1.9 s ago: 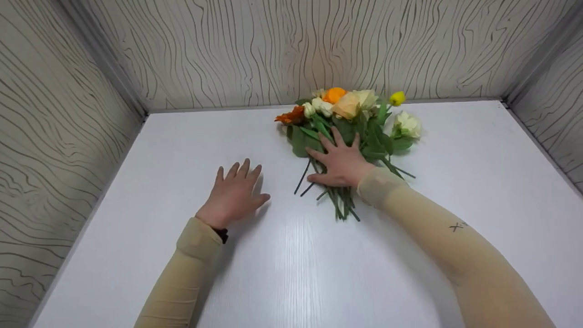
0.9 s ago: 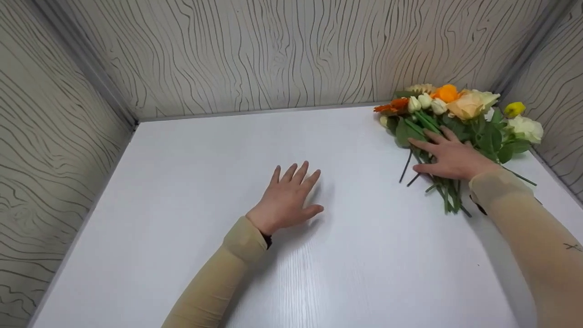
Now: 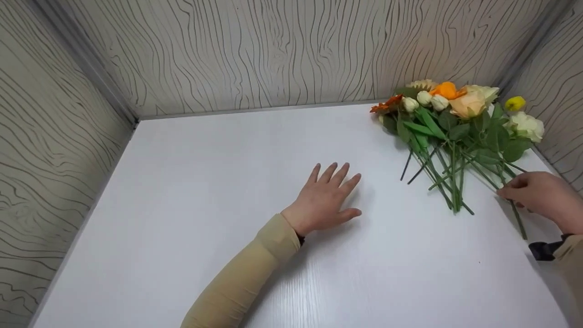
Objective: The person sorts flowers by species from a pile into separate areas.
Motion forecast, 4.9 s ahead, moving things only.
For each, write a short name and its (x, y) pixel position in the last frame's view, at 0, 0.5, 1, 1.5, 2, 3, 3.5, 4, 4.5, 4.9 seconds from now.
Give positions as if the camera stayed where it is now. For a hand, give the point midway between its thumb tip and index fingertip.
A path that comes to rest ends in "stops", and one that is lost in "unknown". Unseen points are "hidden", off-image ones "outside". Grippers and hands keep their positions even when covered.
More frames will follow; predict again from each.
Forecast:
peach rose: (494, 156) (466, 131) (326, 147) (313, 135) (245, 134) (170, 164) stops
left hand: (366, 201) (360, 191) (340, 165) (328, 157) (253, 156) (172, 180) (259, 155) (371, 200) unknown
right hand: (509, 202) (472, 179) (343, 193) (333, 202) (344, 183) (348, 182) (395, 163) (460, 173) (455, 179) (459, 170)

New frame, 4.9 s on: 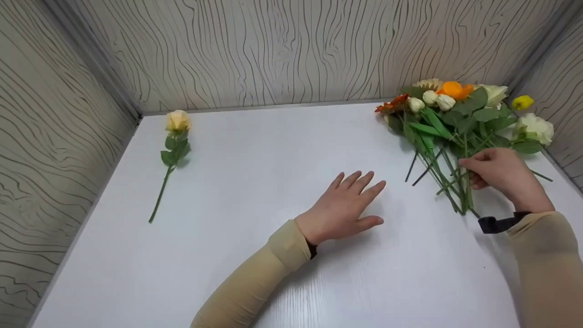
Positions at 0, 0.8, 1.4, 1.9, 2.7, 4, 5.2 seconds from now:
orange rose: (465, 139) (374, 136) (327, 138) (332, 135) (238, 129) (183, 152) (180, 157)
right hand: (465, 172) (388, 181) (348, 210) (346, 209) (349, 194) (372, 182) (489, 172)

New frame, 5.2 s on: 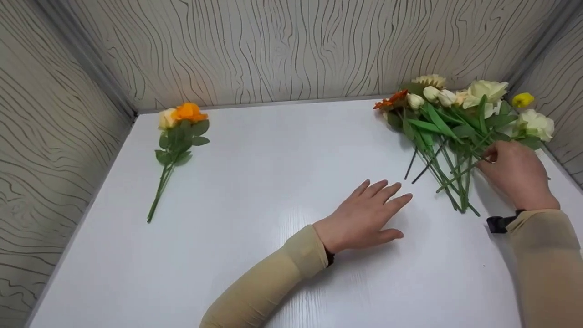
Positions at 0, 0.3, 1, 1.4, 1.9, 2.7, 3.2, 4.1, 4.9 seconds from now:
white tulip: (445, 132) (445, 132) (459, 124) (375, 133) (333, 140) (319, 133) (249, 152) stops
right hand: (489, 169) (494, 169) (496, 159) (405, 170) (356, 186) (354, 184) (356, 183) (364, 177) (488, 147)

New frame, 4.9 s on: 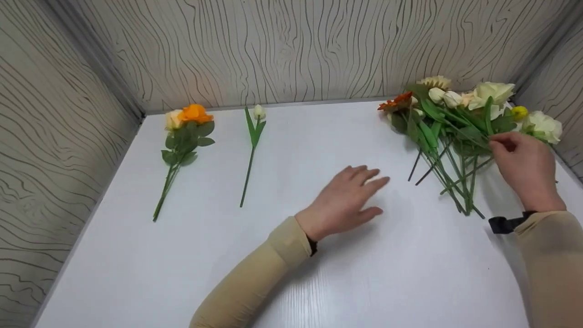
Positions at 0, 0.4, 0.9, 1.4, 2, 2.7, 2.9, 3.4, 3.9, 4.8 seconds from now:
pale pink tulip: hidden hidden (457, 131) (399, 129) (338, 141) (336, 136) (314, 128) (234, 150) (248, 153) (254, 154)
left hand: (390, 201) (414, 224) (411, 224) (368, 162) (351, 155) (347, 153) (322, 145) (241, 156) (253, 165) (267, 146)
right hand: (493, 149) (504, 163) (483, 165) (421, 169) (374, 196) (366, 204) (369, 199) (369, 200) (368, 201) (400, 174)

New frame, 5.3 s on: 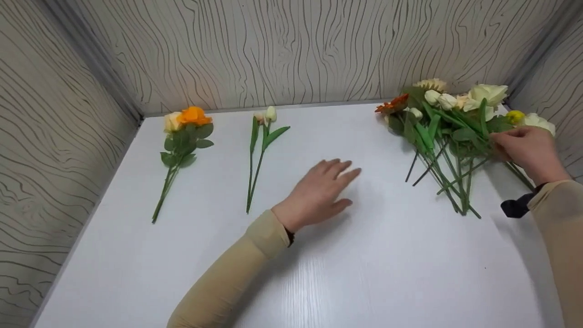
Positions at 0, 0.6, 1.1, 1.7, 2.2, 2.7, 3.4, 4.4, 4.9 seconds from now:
yellow tulip: (490, 153) (488, 150) (443, 123) (338, 156) (338, 154) (318, 144) (264, 153) (263, 154) (261, 158)
left hand: (361, 193) (396, 212) (372, 176) (342, 161) (345, 161) (323, 153) (269, 160) (273, 153) (340, 168)
right hand: (492, 147) (487, 149) (437, 155) (352, 202) (349, 203) (352, 195) (352, 198) (357, 194) (417, 157)

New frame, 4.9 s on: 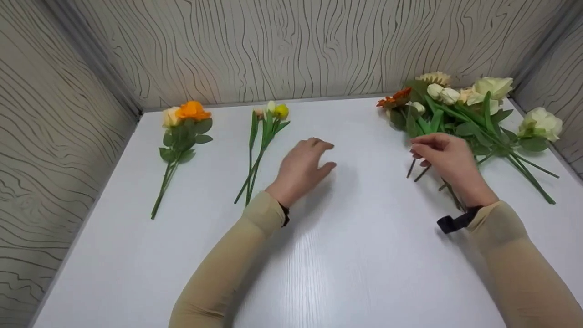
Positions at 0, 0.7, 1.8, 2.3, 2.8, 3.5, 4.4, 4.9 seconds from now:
white tulip: (475, 122) (475, 122) (456, 115) (345, 139) (330, 138) (325, 136) (243, 151) (247, 155)
left hand: (340, 164) (401, 221) (389, 201) (356, 157) (343, 149) (336, 151) (250, 155) (252, 161)
right hand: (418, 152) (517, 154) (483, 149) (378, 178) (357, 190) stops

